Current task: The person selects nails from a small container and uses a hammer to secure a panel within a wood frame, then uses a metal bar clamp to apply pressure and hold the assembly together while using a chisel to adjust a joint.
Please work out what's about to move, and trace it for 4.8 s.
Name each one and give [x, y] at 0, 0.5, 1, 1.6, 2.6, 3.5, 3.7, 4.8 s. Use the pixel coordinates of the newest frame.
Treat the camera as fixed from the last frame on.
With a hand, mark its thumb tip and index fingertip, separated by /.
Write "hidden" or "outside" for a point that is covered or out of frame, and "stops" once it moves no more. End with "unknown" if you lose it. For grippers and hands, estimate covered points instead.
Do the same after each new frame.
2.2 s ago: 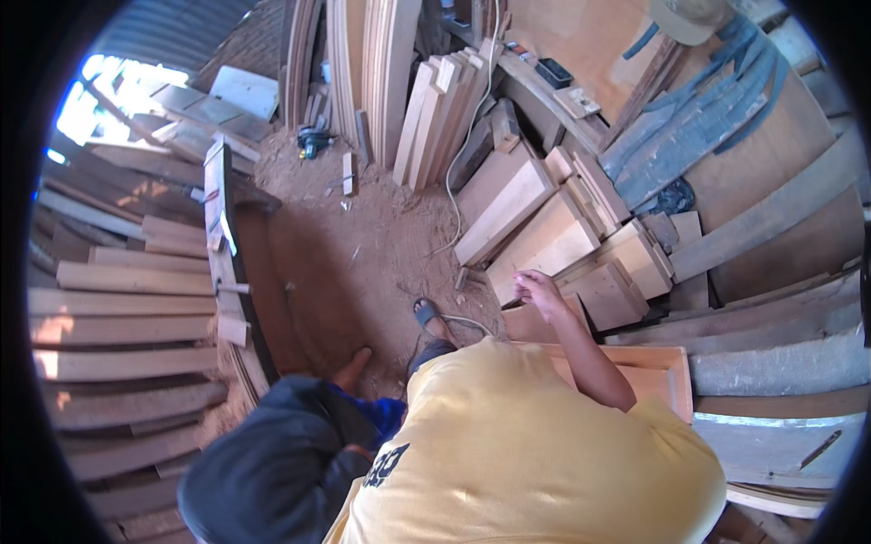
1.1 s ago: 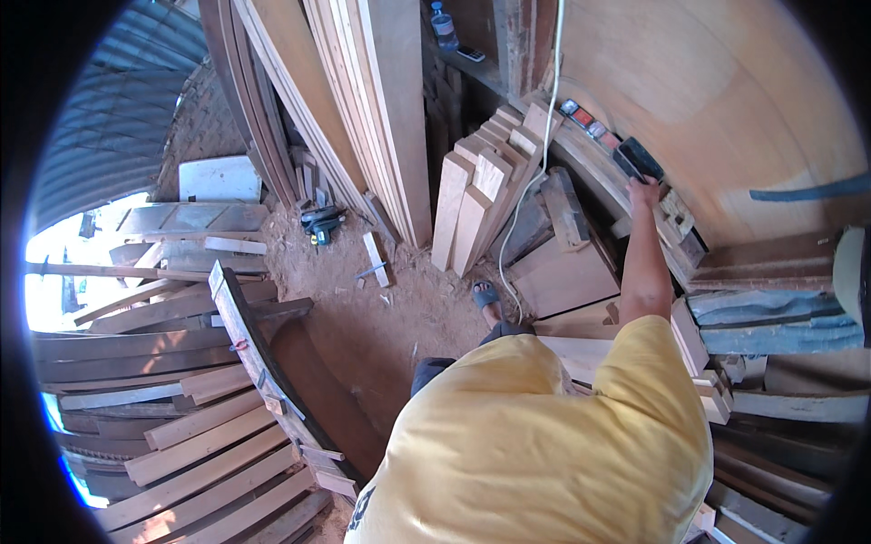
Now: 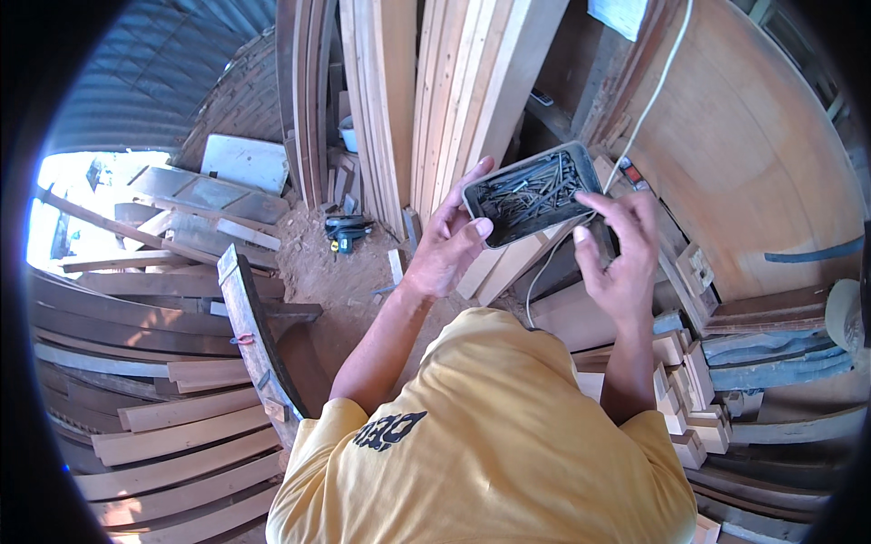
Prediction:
small rectangular nail container: [532, 194] [431, 195] [412, 193] [435, 195] [448, 193] [450, 212] [455, 214] [449, 224]
left hand: [493, 221]/[489, 164] [430, 223]/[430, 154] [417, 224]/[411, 148] [433, 224]/[423, 149] [469, 219]/[445, 141] [482, 228]/[459, 165] [484, 232]/[463, 172] [480, 236]/[459, 176]
right hand: [581, 230]/[583, 201] [498, 189]/[478, 168] [500, 184]/[476, 164] [517, 190]/[492, 174] [493, 169]/[501, 177] [485, 200]/[493, 203] [492, 207]/[497, 208] [493, 208]/[497, 210]

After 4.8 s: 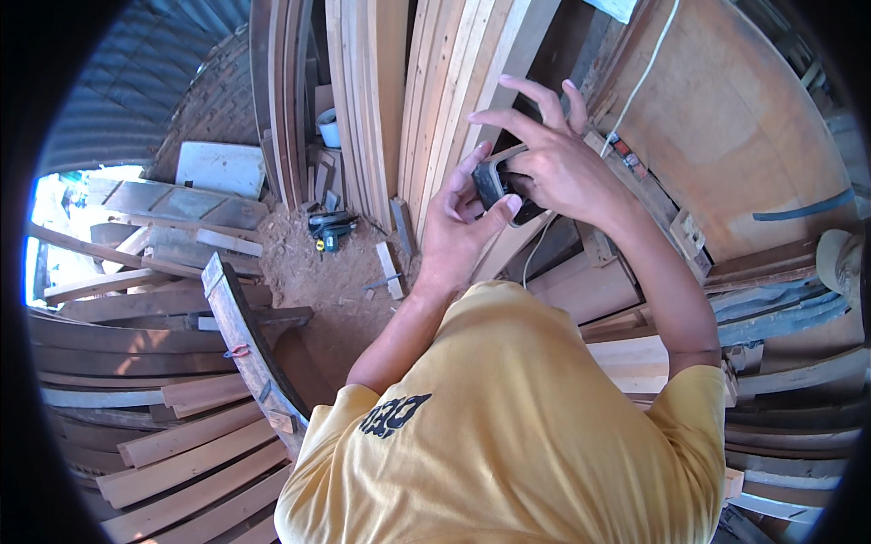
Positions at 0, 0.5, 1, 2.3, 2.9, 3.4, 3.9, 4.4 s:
small rectangular nail container: [505, 186] [520, 189] [499, 193] [465, 208] [464, 207] [472, 212] [481, 215] [491, 218]
small bunch of metal nails: hidden [523, 158] [558, 156] [534, 266] hidden hidden hidden hidden
left hand: [518, 203]/[486, 148] [503, 207]/[479, 163] [471, 210]/[452, 173] [433, 232]/[419, 198] [430, 245]/[414, 189] [447, 255]/[422, 189] [470, 257]/[438, 192] [466, 251]/[439, 190]
right hand: [524, 177]/[527, 179] [529, 162]/[533, 156] [572, 147]/[566, 147] [553, 240]/[531, 249] [563, 218]/[552, 249] [485, 211]/[482, 203] [487, 228]/[495, 225] [532, 201]/[541, 209]

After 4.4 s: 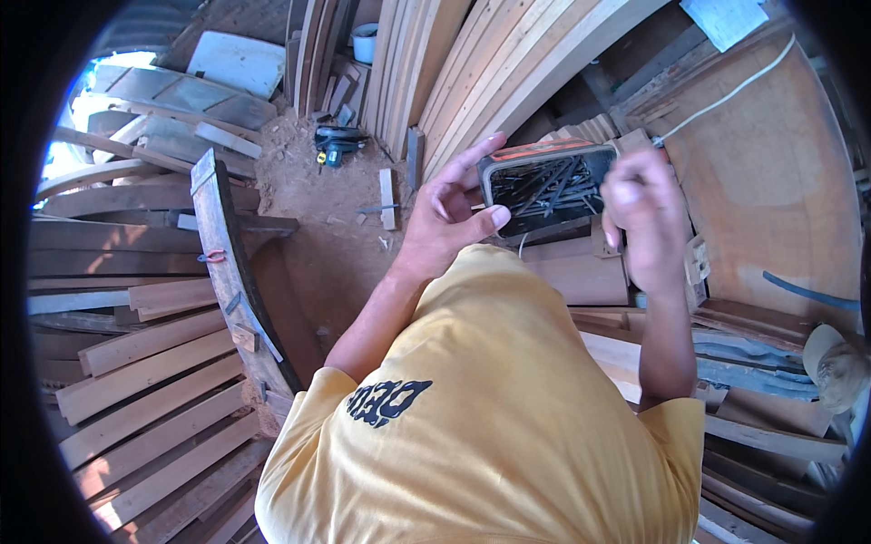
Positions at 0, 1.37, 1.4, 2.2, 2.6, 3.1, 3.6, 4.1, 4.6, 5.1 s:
small rectangular nail container: [547, 186] [538, 212] [537, 214] [546, 204] [550, 203] [558, 196] [545, 207] stops
small bunch of metal nails: hidden hidden hidden [571, 196] [582, 204] [662, 207] [634, 208] [607, 209] [648, 273] [605, 287]
left hand: [512, 213]/[496, 136] [534, 218]/[525, 179] [535, 219]/[526, 181] [522, 205]/[514, 167] [519, 207]/[513, 162] [508, 206]/[512, 153] [519, 220]/[523, 160] [502, 210]/[504, 157] [497, 210]/[505, 156] [499, 219]/[497, 155]
right hand: [608, 189]/[611, 200] [570, 213]/[572, 213] [571, 214]/[572, 215] [580, 179]/[581, 189] [592, 182]/[590, 188] [625, 182]/[625, 179] [560, 221]/[558, 210] [571, 195]/[574, 194] [654, 251]/[643, 272] [607, 253]/[594, 260]

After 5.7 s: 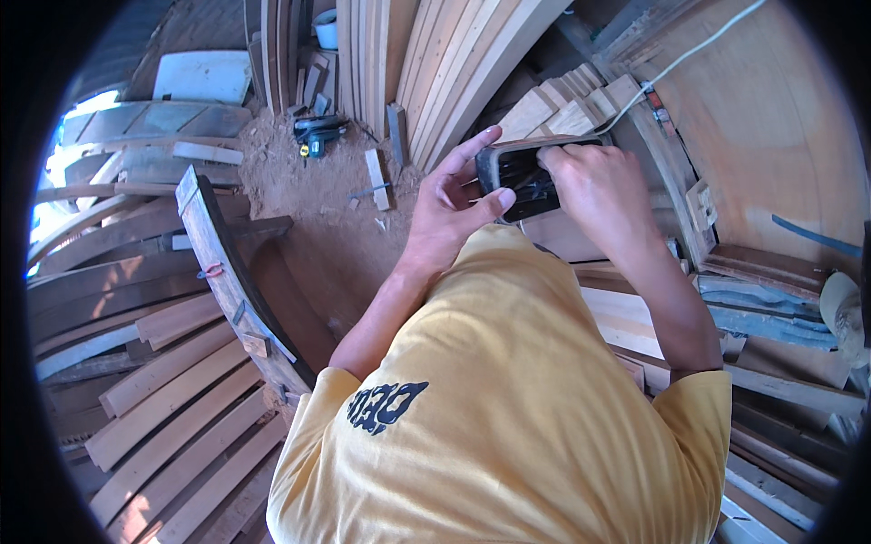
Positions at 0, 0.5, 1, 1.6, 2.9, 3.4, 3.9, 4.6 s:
small rectangular nail container: [531, 177] [528, 183] [529, 190] [522, 197] [545, 158] [575, 149] [674, 162] [694, 165]
small bunch of metal nails: hidden hidden hidden hidden hidden [613, 156] [638, 200] [667, 265]
left hand: [513, 194]/[494, 130] [530, 195]/[513, 144] [537, 198]/[524, 155] [528, 204]/[516, 164] [525, 171]/[505, 133] [499, 162]/[477, 141] [461, 160]/[448, 151] [521, 135]/[520, 135]
right hand: [564, 169]/[561, 167] [562, 174]/[564, 177] [569, 185]/[569, 187] [562, 198]/[556, 193] [605, 155]/[599, 154] [600, 164]/[599, 177] [686, 181]/[687, 183] [686, 274]/[682, 245]

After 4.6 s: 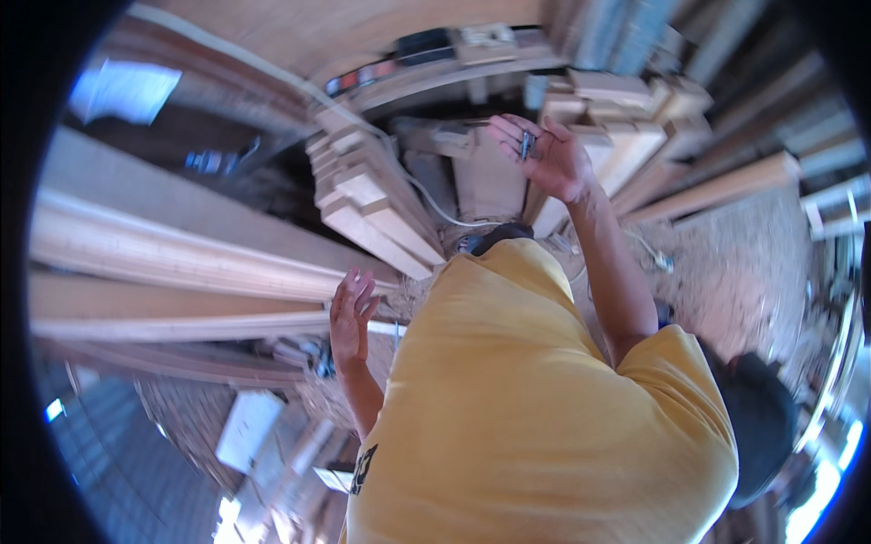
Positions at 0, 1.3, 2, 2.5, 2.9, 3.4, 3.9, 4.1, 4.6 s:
small bunch of metal nails: [525, 144] [750, 315] hidden hidden hidden hidden hidden [774, 27] hidden
left hand: [347, 288]/[353, 272] [728, 226]/[721, 225] [805, 285]/[801, 294] [830, 217]/[833, 224] [824, 159]/[829, 166] [814, 104]/[817, 109] [785, 42]/[786, 45] [770, 21]/[770, 21] unknown
right hand: [545, 118]/[505, 117] [755, 311]/[749, 312] [809, 296]/[806, 294] [835, 220]/[835, 218] [832, 165]/[832, 164] [822, 109]/[821, 106] [790, 45]/[789, 44] unknown

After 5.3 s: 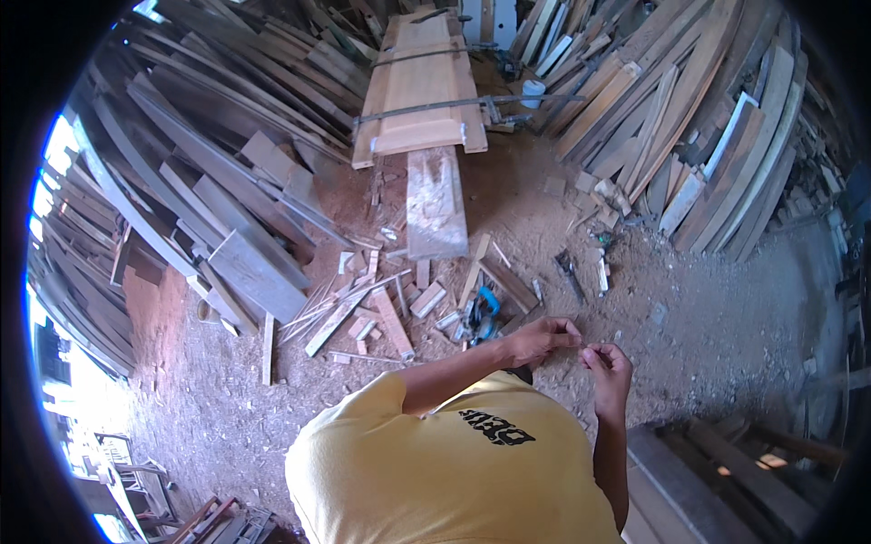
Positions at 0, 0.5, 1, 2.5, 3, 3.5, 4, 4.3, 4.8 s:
small bunch of metal nails: [572, 343] [634, 220] [614, 142] [611, 123] [625, 141] [632, 146] [648, 156] [644, 146] [617, 121]
left hand: [581, 340]/[579, 344] [641, 222]/[639, 226] [614, 139]/[612, 137] [611, 122]/[610, 127] [621, 145]/[619, 146] [630, 148]/[629, 148] [643, 155]/[644, 156] [638, 148]/[639, 149] [621, 126]/[618, 127]
right hand: [590, 349]/[593, 348] [655, 222]/[651, 224] [660, 149]/[659, 149] [616, 128]/[615, 130] [631, 146]/[630, 149] [625, 190]/[621, 194] [524, 195]/[515, 197] [548, 215]/[544, 218] [575, 287]/[572, 292]

